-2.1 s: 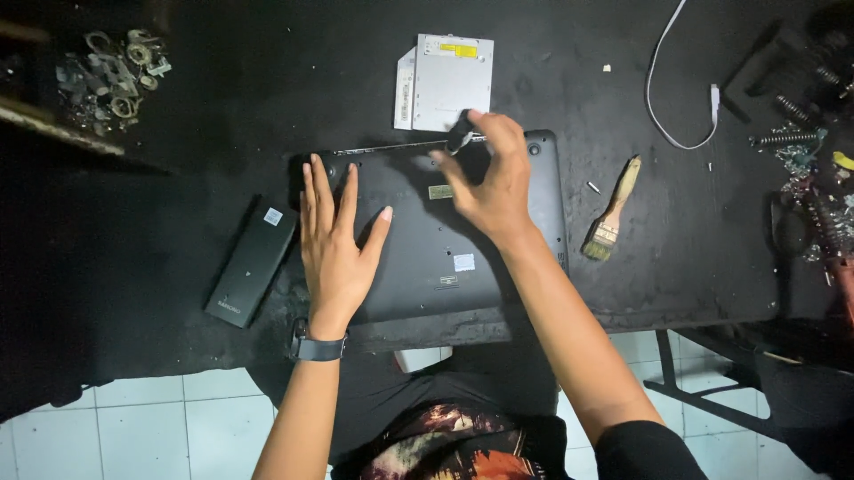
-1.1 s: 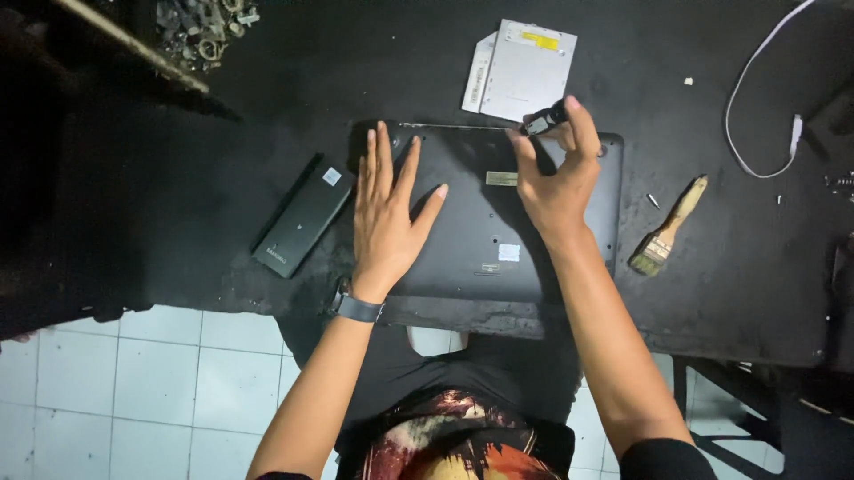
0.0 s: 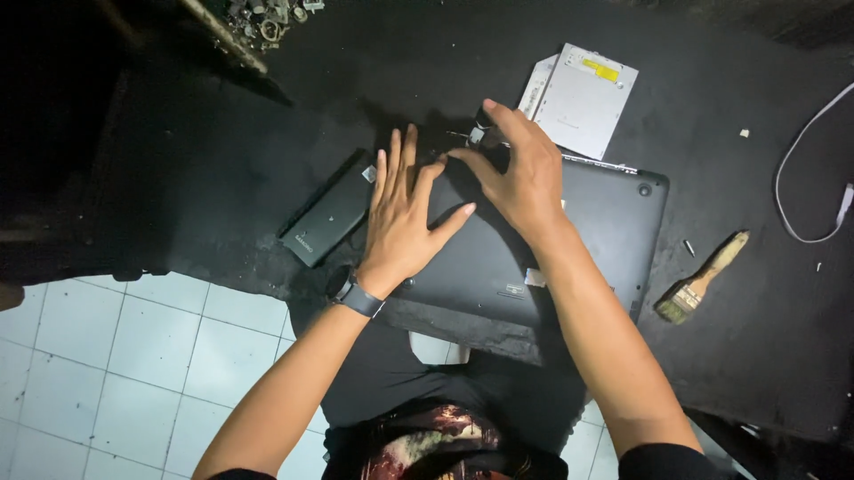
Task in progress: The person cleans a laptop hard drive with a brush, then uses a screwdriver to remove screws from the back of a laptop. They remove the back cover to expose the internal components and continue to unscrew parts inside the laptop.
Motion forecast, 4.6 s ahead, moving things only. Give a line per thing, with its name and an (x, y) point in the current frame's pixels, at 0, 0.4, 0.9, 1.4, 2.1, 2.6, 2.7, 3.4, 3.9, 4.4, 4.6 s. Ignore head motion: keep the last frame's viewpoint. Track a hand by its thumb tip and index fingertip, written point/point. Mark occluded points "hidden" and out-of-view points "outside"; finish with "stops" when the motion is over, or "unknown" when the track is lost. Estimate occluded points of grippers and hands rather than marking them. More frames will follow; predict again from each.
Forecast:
black and silver screwdriver: (480, 128) (481, 124) (480, 125) (489, 121) (429, 112) (428, 109) (437, 110) (465, 92) (440, 161) (402, 210) (403, 212)
left hand: (470, 208)/(444, 156) (470, 209)/(444, 163) (470, 207)/(445, 159) (468, 206)/(444, 160) (465, 202)/(430, 148) (465, 204)/(431, 152) (466, 203)/(433, 160) (461, 237)/(436, 165) (408, 268)/(429, 151) stops
right hand: (463, 150)/(489, 100) (470, 148)/(490, 99) (472, 142)/(491, 95) (475, 131)/(510, 86) (420, 133)/(429, 81) (418, 134)/(426, 78) (417, 131)/(429, 78) (439, 112)/(482, 54) (418, 183)/(465, 114) (398, 222)/(396, 187) (402, 226)/(399, 191)

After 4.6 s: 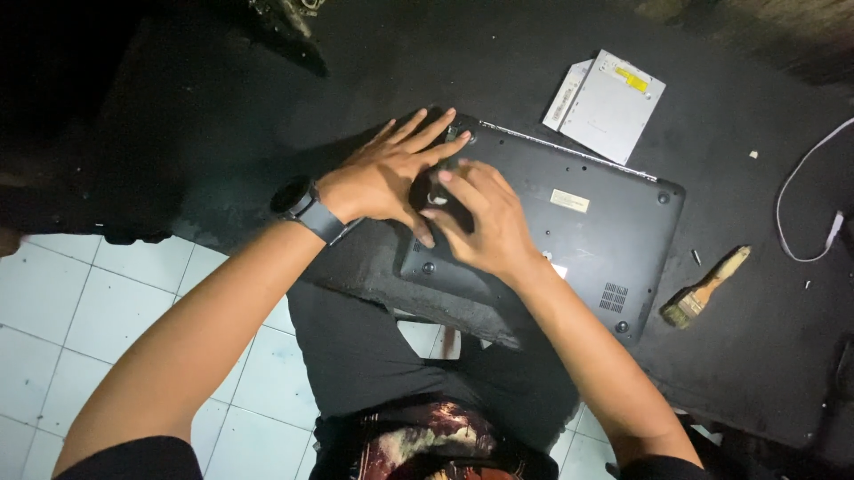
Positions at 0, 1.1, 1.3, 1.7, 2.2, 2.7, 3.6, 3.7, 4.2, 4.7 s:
black and silver screwdriver: (438, 195) (434, 190) (434, 191) (427, 190) (447, 253) (413, 278) (571, 307) (560, 307) (525, 309) (576, 311)
right hand: (431, 210)/(440, 172) (431, 205)/(435, 174) (435, 203)/(436, 179) (437, 202)/(443, 177) (432, 268)/(468, 232) (416, 286)/(398, 278) (543, 303)/(607, 308) (535, 303)/(599, 305) (515, 315)/(550, 316) (542, 304)/(601, 308)

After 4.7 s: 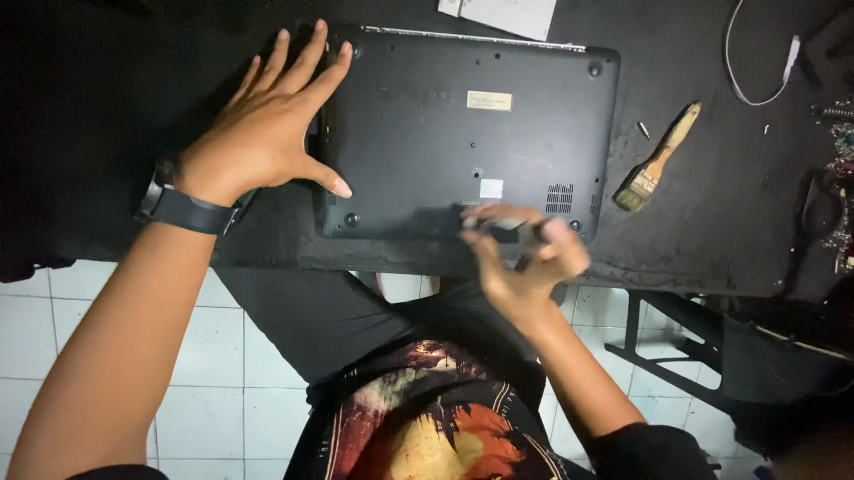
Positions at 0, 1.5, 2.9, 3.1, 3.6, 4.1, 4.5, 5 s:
black and silver screwdriver: (507, 227) (500, 175) (564, 242) (575, 244) (575, 244) (689, 249) (653, 242) (638, 245)
right hand: (474, 227)/(529, 217) (480, 178)/(521, 156) (532, 239)/(596, 244) (555, 243)/(603, 251) (558, 255)/(614, 250) (645, 247)/(750, 260) (614, 242)/(694, 250) (604, 249)/(676, 243)

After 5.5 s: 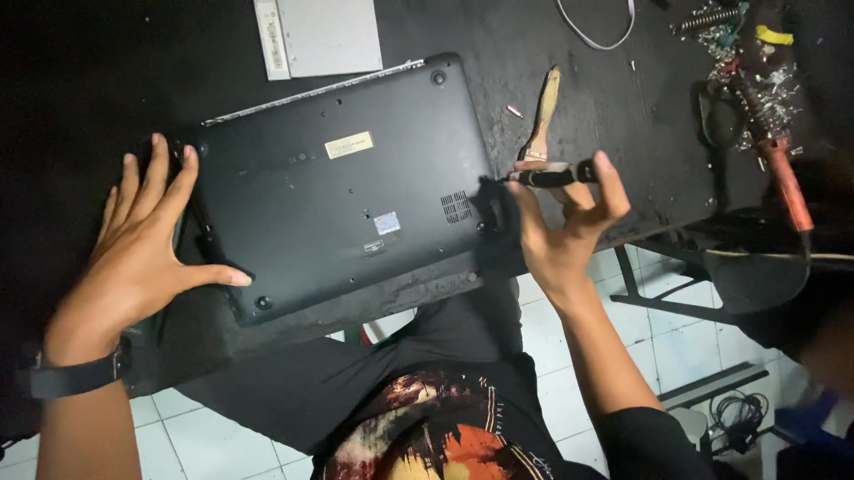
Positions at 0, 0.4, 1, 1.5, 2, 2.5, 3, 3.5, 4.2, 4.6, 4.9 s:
black and silver screwdriver: (550, 176) (522, 165) (529, 42) (464, 15) (471, 29) (382, 193) (351, 221) (357, 50) (327, 63) (194, 85) (179, 107)
right hand: (513, 184)/(598, 163) (498, 181)/(548, 153) (497, 64)/(581, 6) (445, 53)/outside (455, 51)/outside (376, 213)/(402, 166) (355, 230)/(346, 204) (339, 81)/(382, 7) (320, 97)/(337, 31) (220, 118)/(198, 31) (218, 134)/(171, 67)

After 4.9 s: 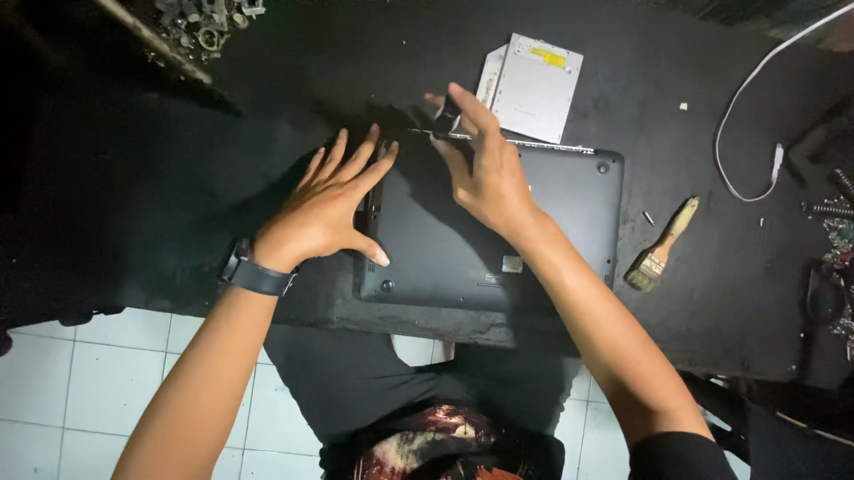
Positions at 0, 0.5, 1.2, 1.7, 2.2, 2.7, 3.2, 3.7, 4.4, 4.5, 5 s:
black and silver screwdriver: (446, 119) (448, 135) (626, 85) (641, 170) (640, 184) stops
black laptop back cover: (491, 225) (491, 225) (491, 225) (491, 225) (491, 225) (491, 225) (492, 225) (502, 224) (520, 213) (580, 139) outside
left hand: (382, 266)/(397, 145) (383, 269)/(395, 154) (383, 266)/(380, 176) (381, 282)/(384, 202) (372, 294)/(373, 211) (376, 295)/(373, 213) (375, 295)/(368, 212) (389, 287)/(372, 233) (353, 260)/(365, 222) (375, 195)/(349, 194) outside
right hand: (438, 144)/(458, 91) (457, 151)/(482, 104) (599, 120)/(618, 95) (636, 185)/(662, 155) (369, 194)/(371, 180) (353, 187)/(373, 187) (355, 183)/(375, 185) (366, 165)/(390, 173) (720, 300)/(709, 242) (688, 251)/(740, 239) (666, 10)/(723, 14)

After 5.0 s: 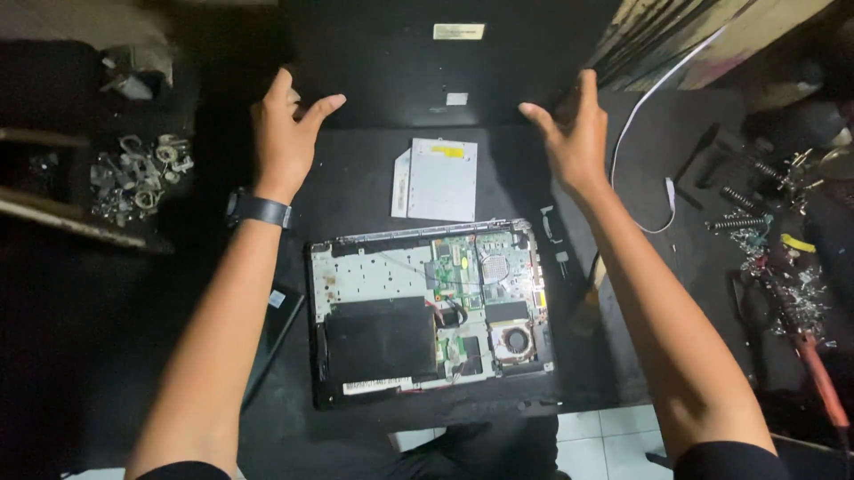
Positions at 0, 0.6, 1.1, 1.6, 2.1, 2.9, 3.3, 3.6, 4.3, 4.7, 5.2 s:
black and silver screwdriver: (555, 240) (555, 240) (554, 220) (594, 249) (584, 280) (617, 273) (545, 272) (523, 210) (563, 223) (571, 274) (563, 276)
black laptop back cover: (440, 51) (436, 42) (436, 114) (436, 114) (436, 114) (436, 114) (436, 114) (436, 114) (436, 114) hidden hidden
small metal screwdriver bit: hidden hidden hidden hidden hidden hidden hidden (461, 211) (444, 192) stops
left hand: (342, 97)/(315, 90) (343, 90)/(299, 65) (317, 342)/(319, 334) unknown
right hand: (522, 102)/(567, 98) (511, 95)/(551, 72) (545, 219)/(567, 183) (601, 245)/(602, 199) (559, 287)/(617, 268) (578, 296)/(569, 274) (523, 298)/(531, 291) (494, 247)/(498, 242) (529, 248)/(535, 199) (540, 283)/(601, 266) (533, 281)/(591, 272)

